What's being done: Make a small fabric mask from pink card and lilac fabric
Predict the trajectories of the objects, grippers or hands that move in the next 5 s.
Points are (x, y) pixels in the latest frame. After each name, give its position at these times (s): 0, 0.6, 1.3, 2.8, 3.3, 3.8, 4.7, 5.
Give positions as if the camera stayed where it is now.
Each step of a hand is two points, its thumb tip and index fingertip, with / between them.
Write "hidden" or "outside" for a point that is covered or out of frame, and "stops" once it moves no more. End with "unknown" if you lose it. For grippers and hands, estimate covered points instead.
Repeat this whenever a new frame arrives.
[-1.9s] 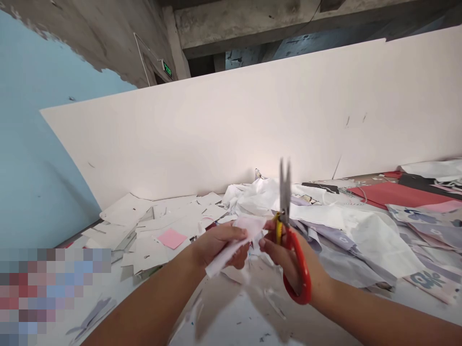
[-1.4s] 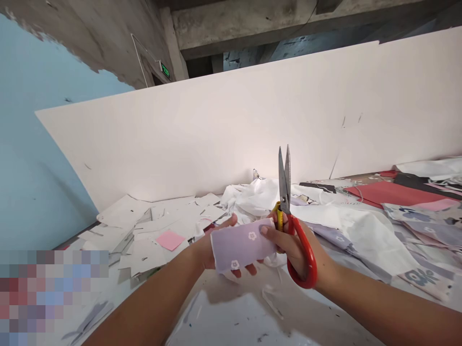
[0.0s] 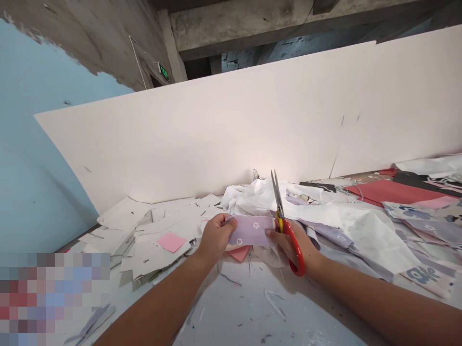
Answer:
red and yellow handled scissors: (282, 222) (285, 223) (291, 215) (278, 226) (267, 249) (267, 247) stops
pink card covered with lilac floral fabric: (250, 231) (248, 227) (255, 226) (218, 200) (216, 200) (224, 204) (224, 207) (225, 208)
left hand: (235, 220)/(235, 223) (243, 232)/(240, 225) (238, 230)/(242, 223) (232, 201)/(239, 216) (230, 201)/(237, 214) (237, 208)/(244, 223) (239, 209)/(244, 223) (240, 212)/(246, 222)
right hand: (269, 234)/(279, 236) (270, 233)/(275, 231) (273, 213)/(278, 223) (260, 237)/(262, 237) (258, 258)/(256, 266) (263, 252)/(255, 263) (264, 247)/(257, 265) (262, 244)/(267, 267)

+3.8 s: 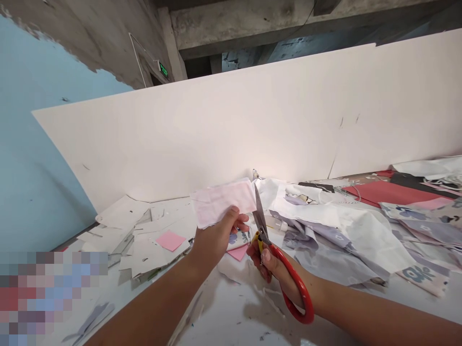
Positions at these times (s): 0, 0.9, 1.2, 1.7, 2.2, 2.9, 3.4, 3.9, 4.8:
pink card covered with lilac floral fabric: (224, 203) (225, 206) (226, 207) (223, 207) (218, 211) (219, 214) (218, 216) (217, 214) (220, 218)
left hand: (237, 207)/(244, 222) (239, 208)/(245, 222) (240, 211)/(246, 221) (238, 208)/(242, 220) (241, 212)/(245, 232) (244, 210)/(244, 236) (246, 210)/(244, 235) (243, 209)/(241, 235) (245, 212)/(240, 236)
right hand: (263, 250)/(254, 261) (264, 245)/(257, 263) (263, 242)/(267, 265) (260, 242)/(271, 270) (255, 246)/(266, 268) (261, 251)/(256, 265) (255, 246)/(265, 266) (260, 251)/(259, 267) (257, 252)/(258, 267)

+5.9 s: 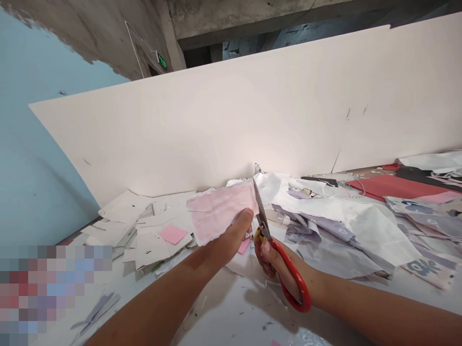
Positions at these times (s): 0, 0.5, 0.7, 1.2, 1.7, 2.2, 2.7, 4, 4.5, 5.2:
red and yellow handled scissors: (268, 238) (267, 238) (269, 237) (268, 237) (267, 235) (270, 235) (270, 235) (279, 235) (281, 231) (275, 235)
pink card covered with lilac floral fabric: (223, 211) (224, 212) (226, 215) (225, 217) (227, 219) (231, 223) (231, 223) (251, 262) (245, 258) (238, 260)
right hand: (263, 244)/(268, 264) (262, 244)/(265, 260) (264, 243)/(264, 259) (262, 239)/(267, 259) (261, 236)/(267, 260) (263, 237)/(266, 258) (263, 239)/(265, 258) (272, 222)/(268, 254) (265, 237)/(268, 239) (255, 245)/(259, 249)

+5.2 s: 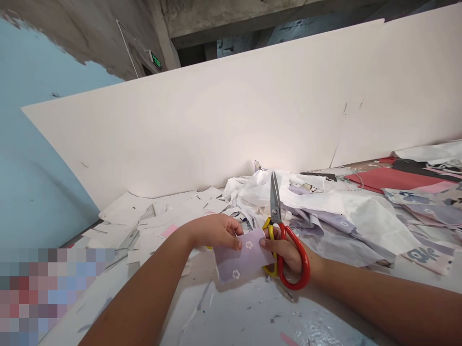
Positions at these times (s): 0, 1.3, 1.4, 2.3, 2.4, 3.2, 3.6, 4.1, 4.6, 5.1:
red and yellow handled scissors: (279, 230) (283, 221) (283, 212) (278, 222) (279, 222) (266, 241) (266, 242) stops
pink card covered with lilac floral fabric: (243, 256) (242, 253) (239, 243) (238, 246) (237, 243) (216, 225) (220, 226) (222, 229) (224, 229) (225, 231)
left hand: (239, 249)/(238, 245) (247, 244)/(250, 246) (244, 233)/(247, 236) (238, 235)/(241, 235) (237, 233)/(236, 234) (221, 206)/(213, 213) (227, 204)/(217, 214) (228, 202)/(214, 213) (230, 203)/(218, 214) (231, 203)/(222, 216)
right hand: (260, 240)/(264, 244) (261, 232)/(265, 237) (261, 223)/(264, 228) (262, 235)/(267, 235) (262, 232)/(268, 234) (260, 254)/(252, 250) (271, 256)/(251, 250) (267, 256)/(252, 254) (264, 248)/(260, 267) (263, 245)/(270, 267)

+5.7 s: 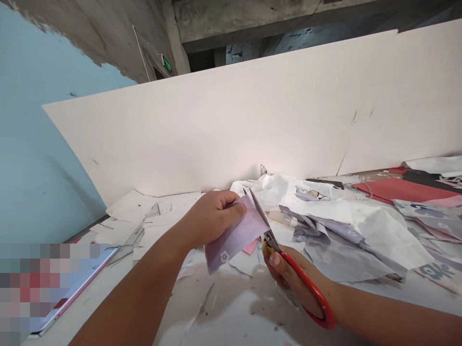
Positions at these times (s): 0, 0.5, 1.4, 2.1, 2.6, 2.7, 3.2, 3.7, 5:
pink card covered with lilac floral fabric: (235, 233) (235, 234) (231, 231) (221, 211) (224, 217) stops
left hand: (242, 207)/(232, 219) (242, 208)/(229, 219) (237, 205)/(226, 216) (221, 189)/(212, 202) (226, 196)/(217, 208) stops
right hand: (269, 253)/(280, 275) (267, 253)/(280, 275) (267, 246)/(276, 271) (275, 263)/(266, 268) (272, 262)/(264, 268) (273, 261)/(264, 269) (271, 259)/(268, 273) (271, 254)/(275, 273) (269, 244)/(280, 269)

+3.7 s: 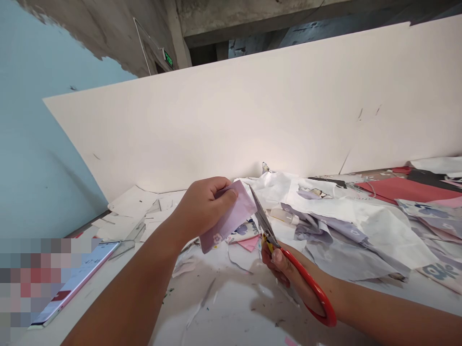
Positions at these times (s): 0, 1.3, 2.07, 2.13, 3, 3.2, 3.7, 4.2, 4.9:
red and yellow handled scissors: (276, 245) (277, 240) (285, 230) (285, 230) (306, 199) (310, 194) (311, 190) (301, 206) (294, 217)
pink card covered with lilac floral fabric: (227, 215) (228, 216) (261, 233) (263, 233) (268, 224) (271, 224) (275, 228) (264, 227) (254, 228)
left hand: (232, 193)/(223, 205) (230, 195)/(220, 205) (253, 223)/(267, 234) (256, 226)/(269, 238) (265, 221)/(262, 212) (270, 226)/(265, 224) (265, 233)/(260, 232) (251, 233)/(251, 233) (243, 232)/(245, 241)
right hand: (274, 251)/(277, 271) (272, 241)/(283, 266) (275, 225)/(271, 247) (273, 231)/(268, 248) (285, 212)/(300, 217) (290, 205)/(303, 215) (293, 206)/(307, 213) (284, 217)/(298, 222) (280, 221)/(291, 239)

